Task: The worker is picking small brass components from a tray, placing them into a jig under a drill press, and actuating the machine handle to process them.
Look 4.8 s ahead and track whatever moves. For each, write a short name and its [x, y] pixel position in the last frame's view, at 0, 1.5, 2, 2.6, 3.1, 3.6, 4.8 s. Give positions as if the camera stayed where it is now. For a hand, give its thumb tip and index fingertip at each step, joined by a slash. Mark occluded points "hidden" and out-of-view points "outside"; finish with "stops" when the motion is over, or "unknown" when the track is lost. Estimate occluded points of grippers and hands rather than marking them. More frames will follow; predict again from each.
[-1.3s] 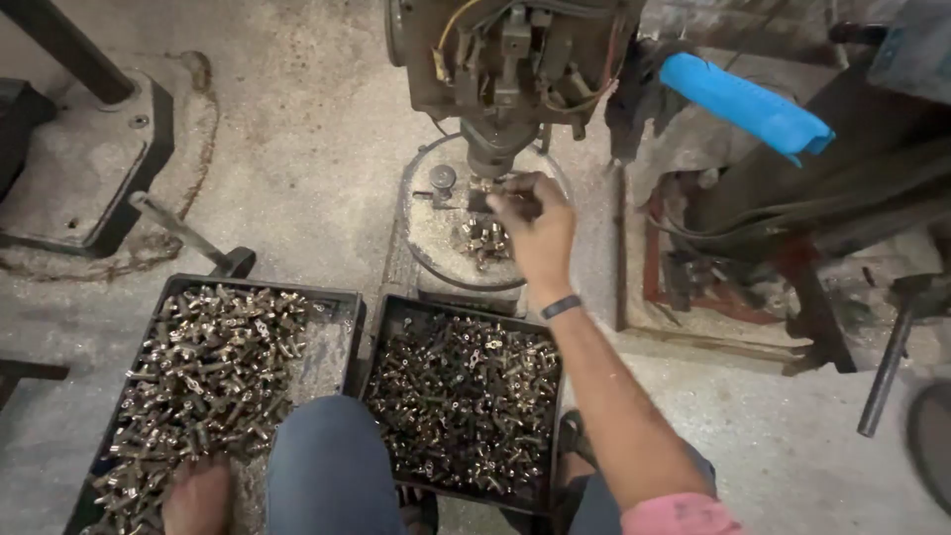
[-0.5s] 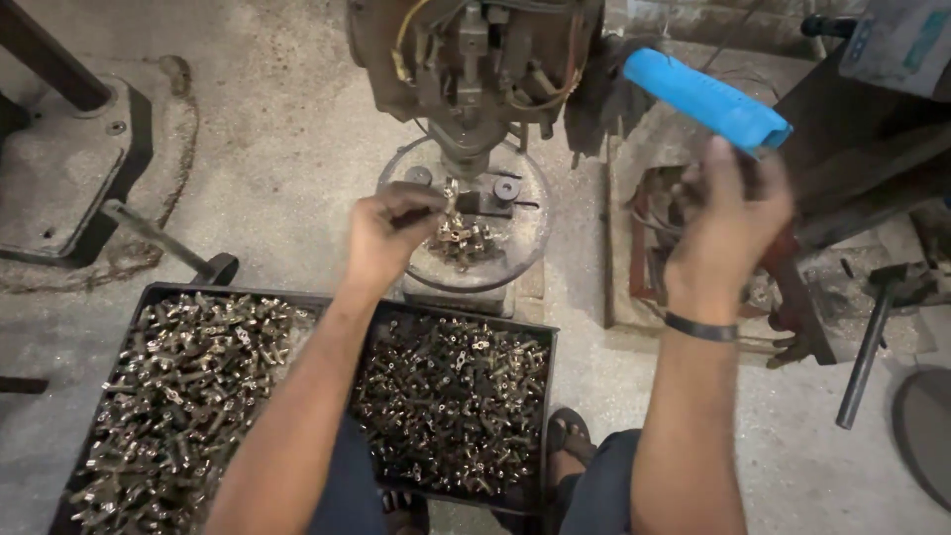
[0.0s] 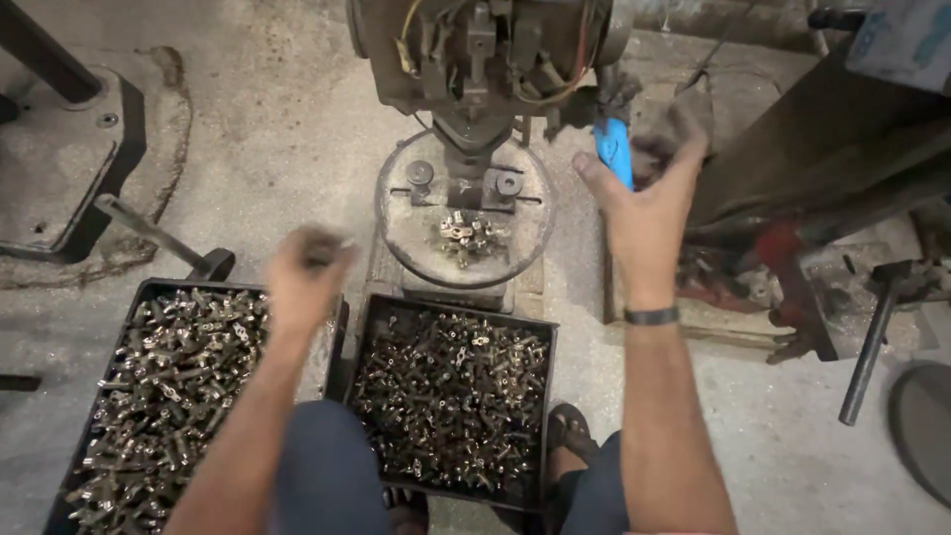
blue drill press handle: [614, 152] [711, 106] [610, 151] [612, 187] [665, 159] [665, 159] [643, 156]
left hand: [353, 251]/[341, 242] [434, 228]/[434, 209] [343, 263]/[327, 251] [146, 453]/[132, 448] [163, 477]/[157, 474] [197, 487]/[197, 480] [431, 216]/[404, 205]
right hand: [586, 157]/[703, 101] [644, 143]/[646, 138] [567, 160]/[657, 89] [607, 174]/[584, 170] [472, 230]/[479, 219] [461, 332]/[464, 320] [610, 164]/[667, 119]

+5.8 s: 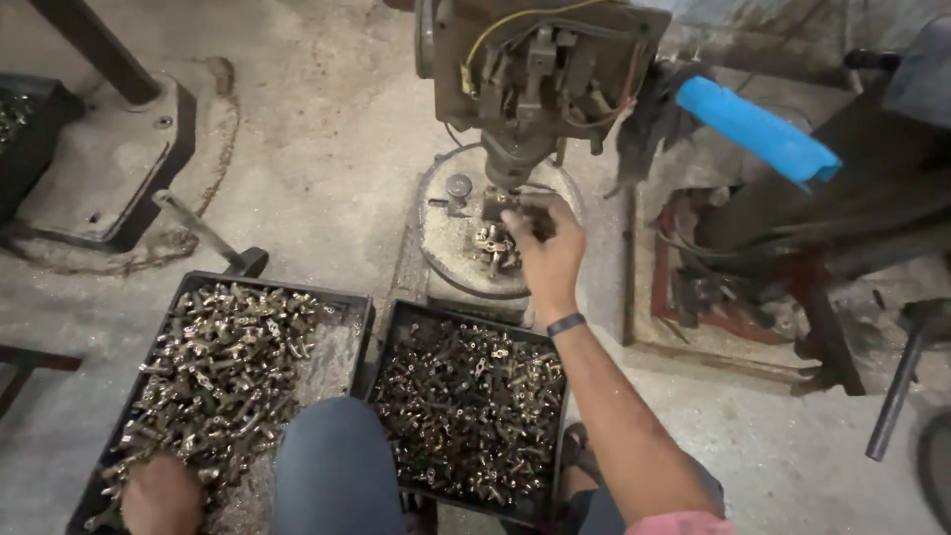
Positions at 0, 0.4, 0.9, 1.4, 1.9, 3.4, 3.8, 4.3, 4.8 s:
blue drill press handle: [758, 129] [758, 129] [758, 129] [656, 187] [627, 170] [667, 166] [628, 165] [686, 178] [686, 178]
small brass component: [504, 198] [499, 230] hidden hidden hidden hidden hidden hidden hidden
small brass component: hidden hidden [474, 211] [491, 192] [491, 192] hidden hidden hidden hidden
right hand: [509, 221]/[520, 205] [521, 252]/[533, 235] [639, 190]/[642, 182] [678, 149]/[759, 110] [607, 172]/[624, 155] [674, 152]/[785, 111] [598, 166]/[638, 137] [505, 220]/[511, 199] [575, 226]/[581, 204]

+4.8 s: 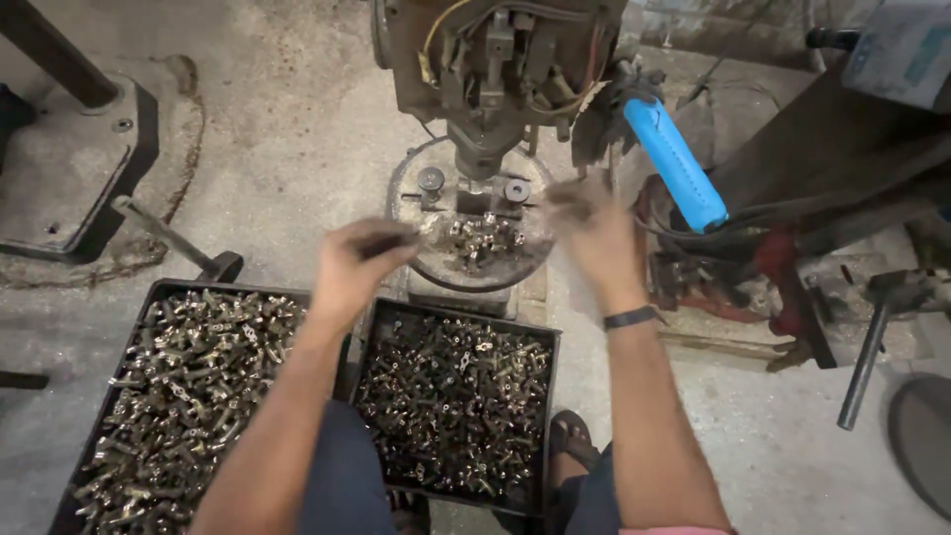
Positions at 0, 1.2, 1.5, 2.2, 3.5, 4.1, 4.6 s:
blue drill press handle: [675, 163] [675, 163] [675, 163] [675, 163] [619, 160] [721, 112] [721, 112]
small brass component: [429, 229] [473, 188] [480, 188] [462, 201] hidden hidden hidden
small brass component: hidden hidden hidden [240, 310] [487, 186] [484, 187] [503, 217]
left hand: [408, 253]/[407, 233] [167, 428]/[149, 425] [166, 428]/[152, 420] [234, 324]/[231, 302] [186, 445]/[148, 431] [131, 452]/[126, 459] [178, 376]/[169, 372]
right hand: [560, 216]/[565, 194] [572, 185]/[552, 181] [489, 204]/[500, 194] [468, 232]/[479, 207] [581, 168]/[632, 139] [492, 206]/[502, 188] [443, 260]/[471, 207]

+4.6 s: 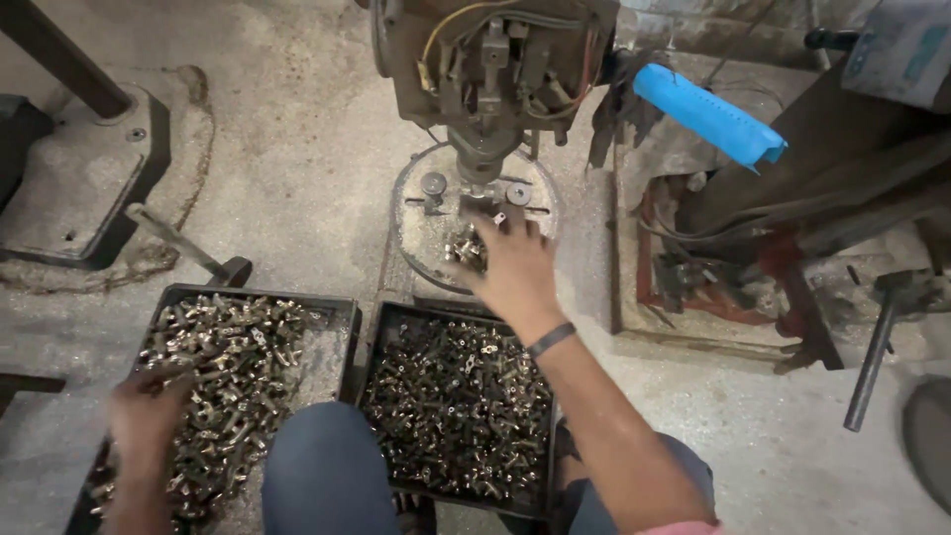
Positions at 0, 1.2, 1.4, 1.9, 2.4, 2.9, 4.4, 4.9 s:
blue drill press handle: [710, 114] [671, 156] [621, 156] [622, 181] [677, 154] stops
small brass component: [201, 363] [479, 185] [479, 185] [479, 185] [514, 205] [476, 256] stops
small brass component: hidden hidden hidden hidden [293, 311] [462, 194] [504, 235] [504, 235]
left hand: [186, 379]/[178, 375] [445, 203]/[419, 203] [297, 303]/[287, 301] [233, 482]/[234, 453] [293, 332]/[285, 315] [453, 217]/[449, 197] [230, 487]/[226, 481] [392, 271]/[393, 259]
right hand: [440, 262]/[468, 210] [712, 124]/[779, 84] [585, 168]/[656, 116] [642, 151]/[586, 152] [484, 212]/[496, 198] [515, 236]/[511, 215] [484, 211]/[496, 189] [622, 183]/[618, 173]

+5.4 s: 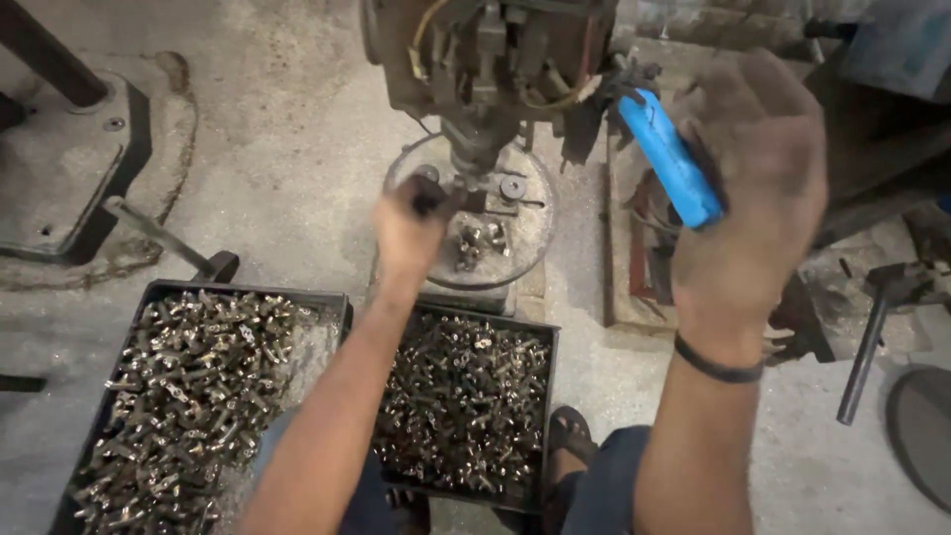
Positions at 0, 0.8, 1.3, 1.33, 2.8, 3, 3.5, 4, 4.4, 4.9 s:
blue drill press handle: [670, 158] [670, 158] [670, 158] [670, 158] [670, 158] [670, 158] [670, 158] [605, 159] [614, 190] [656, 165]
small brass component: [416, 233] [464, 212] [465, 192] [464, 188] [467, 189] [483, 234] hidden hidden hidden hidden
small brass component: hidden hidden hidden hidden hidden [239, 335] [446, 182] [466, 189] [466, 189] [468, 210]
left hand: [459, 198]/[445, 203] [457, 224]/[454, 206] [456, 215]/[453, 197] [455, 211]/[450, 192] [210, 436]/[211, 427] [239, 342]/[230, 332] [451, 202]/[439, 192] [228, 406]/[201, 393] [198, 476]/[177, 453] [215, 479]/[209, 463]
right hand: [725, 135]/[735, 83] [731, 138]/[729, 130] [806, 130]/[783, 129] [805, 130]/[781, 132] [474, 212]/[484, 196] [494, 252]/[493, 233] [820, 129]/[839, 113] [574, 164]/[634, 118] [605, 172]/[572, 164] [478, 231]/[488, 220]

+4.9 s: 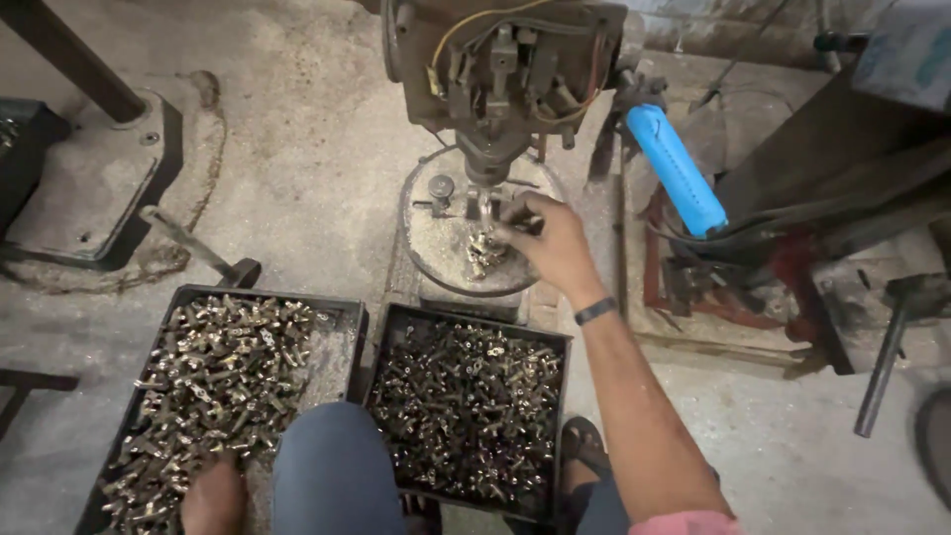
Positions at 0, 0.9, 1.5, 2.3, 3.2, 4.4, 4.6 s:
blue drill press handle: [676, 169] [676, 169] [631, 173] [689, 145] [727, 113] [730, 121] [730, 121]
small brass component: hidden [396, 263] [471, 245] stops
small brass component: hidden hidden hidden hidden [479, 187] [494, 193] [489, 217]
left hand: [235, 474]/[229, 458] [388, 287]/[384, 274] [419, 245]/[410, 237] [238, 468]/[224, 467] [474, 195]/[456, 195] [179, 412]/[170, 404] [227, 362]/[228, 349]
right hand: [497, 234]/[507, 223] [640, 180]/[647, 171] [595, 190]/[609, 165] [518, 215]/[519, 194] [842, 138]/[866, 116] [499, 214]/[508, 192] [501, 236]/[509, 225]

